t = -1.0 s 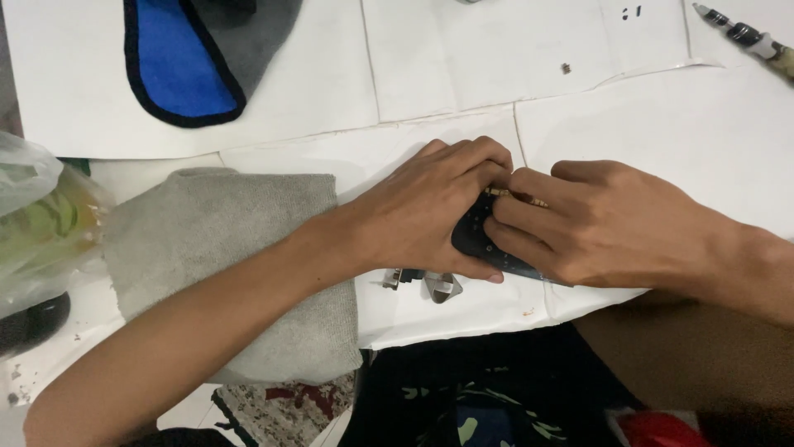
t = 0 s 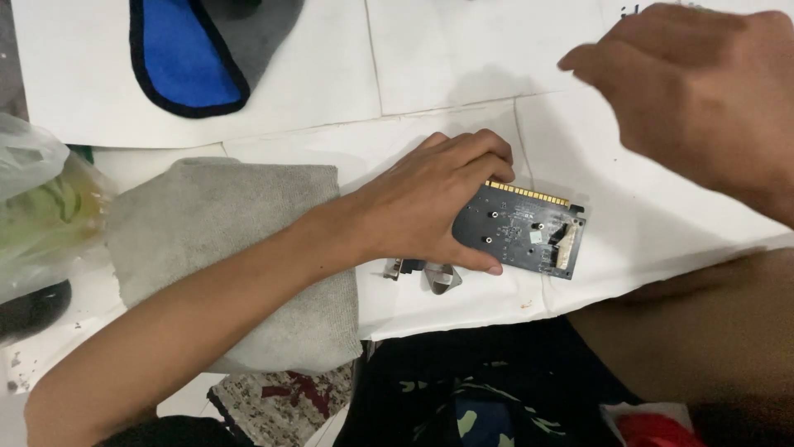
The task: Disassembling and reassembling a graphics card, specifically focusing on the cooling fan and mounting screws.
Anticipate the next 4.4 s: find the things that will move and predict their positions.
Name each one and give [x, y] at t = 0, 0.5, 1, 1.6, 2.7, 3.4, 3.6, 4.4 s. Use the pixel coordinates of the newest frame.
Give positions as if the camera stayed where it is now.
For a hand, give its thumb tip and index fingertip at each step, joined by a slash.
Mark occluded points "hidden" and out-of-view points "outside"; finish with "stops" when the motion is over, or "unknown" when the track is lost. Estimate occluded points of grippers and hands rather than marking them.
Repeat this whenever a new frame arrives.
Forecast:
right hand: [599, 60]/[563, 68] [582, 71]/[568, 54] [578, 151]/[555, 165] [560, 248]/[541, 248] [559, 242]/[564, 256] [559, 238]/[557, 249] [570, 246]/[547, 253] [567, 246]/[541, 254]

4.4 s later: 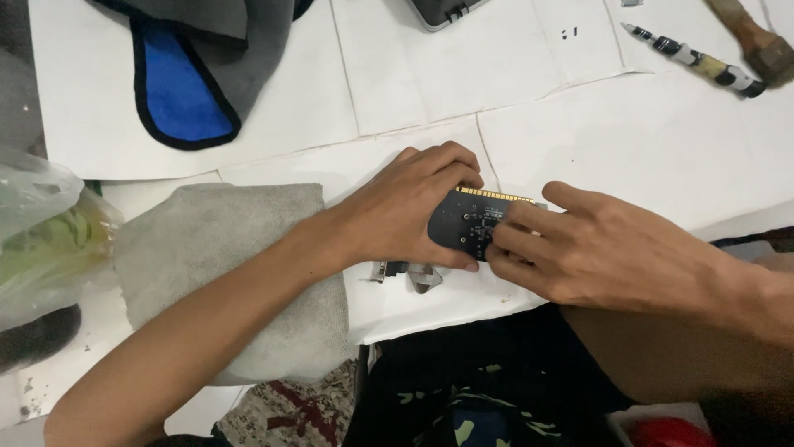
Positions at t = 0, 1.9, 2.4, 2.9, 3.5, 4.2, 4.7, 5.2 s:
graphics card: [464, 222] [489, 238] [479, 233] [478, 233] [475, 230] [472, 236] [469, 246] [465, 248]
precision screwdriver: [696, 61] [674, 182] [566, 212] [560, 213] [564, 189] hidden hidden hidden
left hand: [477, 274]/[482, 191] [538, 278]/[547, 210] [525, 255]/[537, 231] [522, 252]/[531, 226] [513, 243]/[521, 218] [516, 260]/[530, 242] [537, 278]/[528, 265] [537, 272]/[516, 260]
right hand: [532, 239]/[509, 249] [665, 190]/[692, 141] [565, 232]/[551, 170] [556, 232]/[546, 179] [542, 209]/[573, 147] [604, 247]/[570, 251] [585, 233]/[538, 228] [545, 227]/[546, 217]

